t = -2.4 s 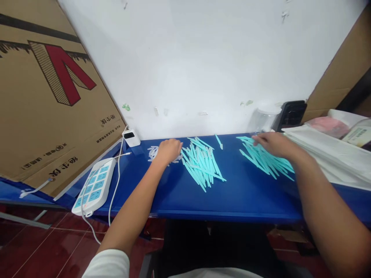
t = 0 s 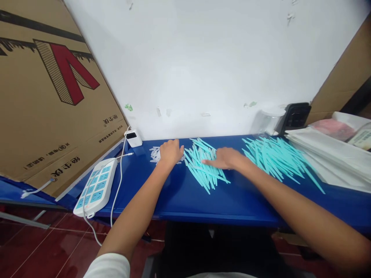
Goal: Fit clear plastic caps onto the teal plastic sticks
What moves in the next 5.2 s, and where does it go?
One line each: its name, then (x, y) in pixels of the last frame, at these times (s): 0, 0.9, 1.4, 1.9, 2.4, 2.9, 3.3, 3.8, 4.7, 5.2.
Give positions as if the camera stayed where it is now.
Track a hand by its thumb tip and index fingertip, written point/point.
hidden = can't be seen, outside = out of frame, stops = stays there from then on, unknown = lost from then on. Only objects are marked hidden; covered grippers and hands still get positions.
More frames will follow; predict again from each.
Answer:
bunch of teal plastic sticks: hidden (214, 153) (212, 158) (213, 158) (211, 151) (213, 144) (215, 140) (217, 142) stops
left hand: (182, 146)/(177, 145) (199, 143)/(195, 147) (200, 140)/(193, 153) (201, 143)/(194, 154) (197, 141)/(189, 150) (193, 137)/(187, 149) (192, 135)/(185, 147) (195, 137)/(188, 150) (198, 137)/(193, 149) (199, 137)/(193, 149)
right hand: (201, 161)/(220, 166) (212, 149)/(217, 157) (208, 155)/(214, 162) (209, 153)/(216, 162) (210, 150)/(215, 158) (217, 135)/(222, 147) (221, 130)/(221, 141) (217, 134)/(221, 142) (212, 142)/(219, 148) (214, 139)/(225, 145)

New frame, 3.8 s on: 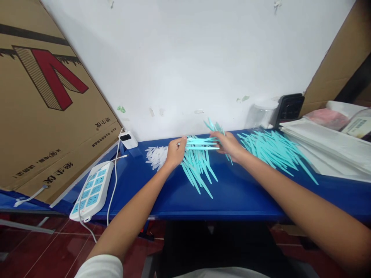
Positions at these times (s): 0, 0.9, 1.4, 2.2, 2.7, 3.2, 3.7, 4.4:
bunch of teal plastic sticks: (210, 140) (209, 141) (211, 140) (240, 124) (270, 130) (253, 134) (232, 139) (235, 146)
teal plastic stick: (203, 148) (205, 151) (207, 150) (191, 140) (198, 148) (199, 151) (211, 155) (211, 156)
left hand: (187, 136)/(181, 149) (190, 136)/(186, 148) (190, 136)/(186, 148) (175, 130)/(173, 141) (183, 136)/(176, 148) (186, 138)/(178, 148) (193, 140)/(185, 152) (193, 140)/(187, 153)
right hand: (209, 132)/(213, 139) (204, 140)/(211, 145) (205, 137)/(217, 142) (234, 126)/(249, 132) (264, 134)/(270, 138) unknown

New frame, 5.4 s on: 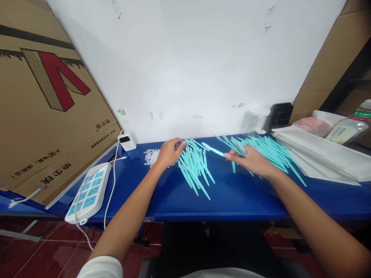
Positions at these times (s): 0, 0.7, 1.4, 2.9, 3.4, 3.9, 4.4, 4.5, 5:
bunch of teal plastic sticks: (237, 147) (261, 148) (260, 133) (255, 150) (212, 160) (206, 153) stops
left hand: (185, 143)/(184, 146) (169, 146)/(168, 148) (188, 151)/(187, 153) (182, 146)/(179, 146) (209, 159)/(206, 160) (193, 144)/(187, 155) (193, 144)/(187, 155) (194, 144)/(188, 155) (198, 147)/(192, 157)
right hand: (226, 157)/(231, 161) (251, 152)/(261, 159) (251, 134)/(257, 143) (241, 153)/(240, 157) (208, 171)/(216, 175) (209, 161)/(212, 166) (206, 154)/(211, 158) (206, 154)/(210, 157) (205, 156)/(210, 164)

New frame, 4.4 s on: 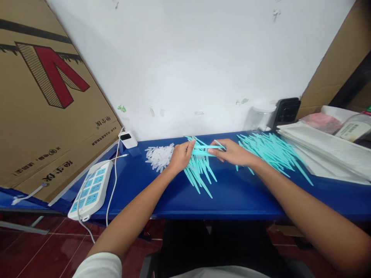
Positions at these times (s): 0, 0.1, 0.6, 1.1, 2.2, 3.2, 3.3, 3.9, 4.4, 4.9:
bunch of teal plastic sticks: (208, 150) (208, 150) (208, 152) (211, 150) (269, 137) hidden hidden hidden hidden hidden
bunch of teal plastic sticks: hidden hidden hidden hidden hidden hidden hidden (198, 149) (203, 158) (208, 153)
left hand: (195, 142)/(188, 153) (195, 142)/(189, 153) (199, 145)/(194, 155) (199, 143)/(195, 156) (186, 137)/(185, 151) (165, 142)/(161, 146) (165, 146)/(161, 148) (199, 149)/(196, 148) (210, 160)/(207, 160) (205, 150)/(203, 156)
right hand: (209, 152)/(214, 156) (208, 152)/(212, 155) (207, 154)/(212, 162) (210, 150)/(218, 160) (267, 138)/(269, 143) (260, 147)/(271, 154) (265, 145)/(279, 152) (206, 157)/(202, 149) (209, 169)/(198, 158) (207, 162)/(201, 155)

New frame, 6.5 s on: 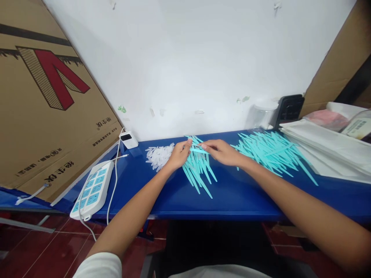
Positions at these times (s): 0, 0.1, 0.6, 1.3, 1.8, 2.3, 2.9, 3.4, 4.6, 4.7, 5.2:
left hand: (192, 140)/(188, 152) (191, 140)/(188, 152) (193, 142)/(191, 152) (168, 129)/(170, 141) (161, 144)/(156, 146) (166, 142)/(160, 145) (184, 170)/(179, 161) (187, 157)/(183, 149) (182, 158)/(178, 160) (182, 157)/(183, 152) (187, 155)/(189, 155)
right hand: (202, 147)/(197, 150) (201, 148)/(197, 149) (199, 150)/(207, 161) (208, 143)/(213, 152) (252, 138)/(258, 137) (233, 155)/(246, 153) (204, 157)/(215, 157) (199, 161)/(208, 156) (194, 165)/(192, 162) (194, 165)/(193, 164) (197, 169)/(213, 162)

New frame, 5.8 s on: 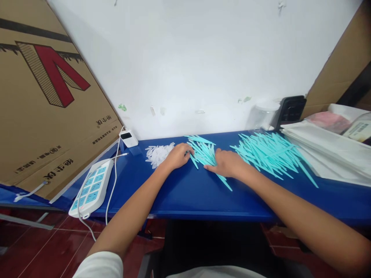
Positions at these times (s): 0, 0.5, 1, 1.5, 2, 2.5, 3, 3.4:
bunch of teal plastic sticks: hidden (223, 161) (206, 140) (203, 156) (201, 152) (202, 148) (202, 143) (208, 137)
left hand: (189, 153)/(194, 156) (190, 153)/(195, 154) (194, 142)/(194, 136) (198, 145)/(198, 156) (194, 139)/(185, 152) (193, 138)/(184, 150) (191, 135)/(188, 149) (174, 127)/(170, 143)
right hand: (206, 166)/(218, 158) (222, 164)/(225, 164) (213, 145)/(218, 150) (200, 158)/(203, 167) (201, 152)/(213, 161) (202, 148)/(216, 154) (204, 145)/(216, 151) (212, 138)/(222, 145)

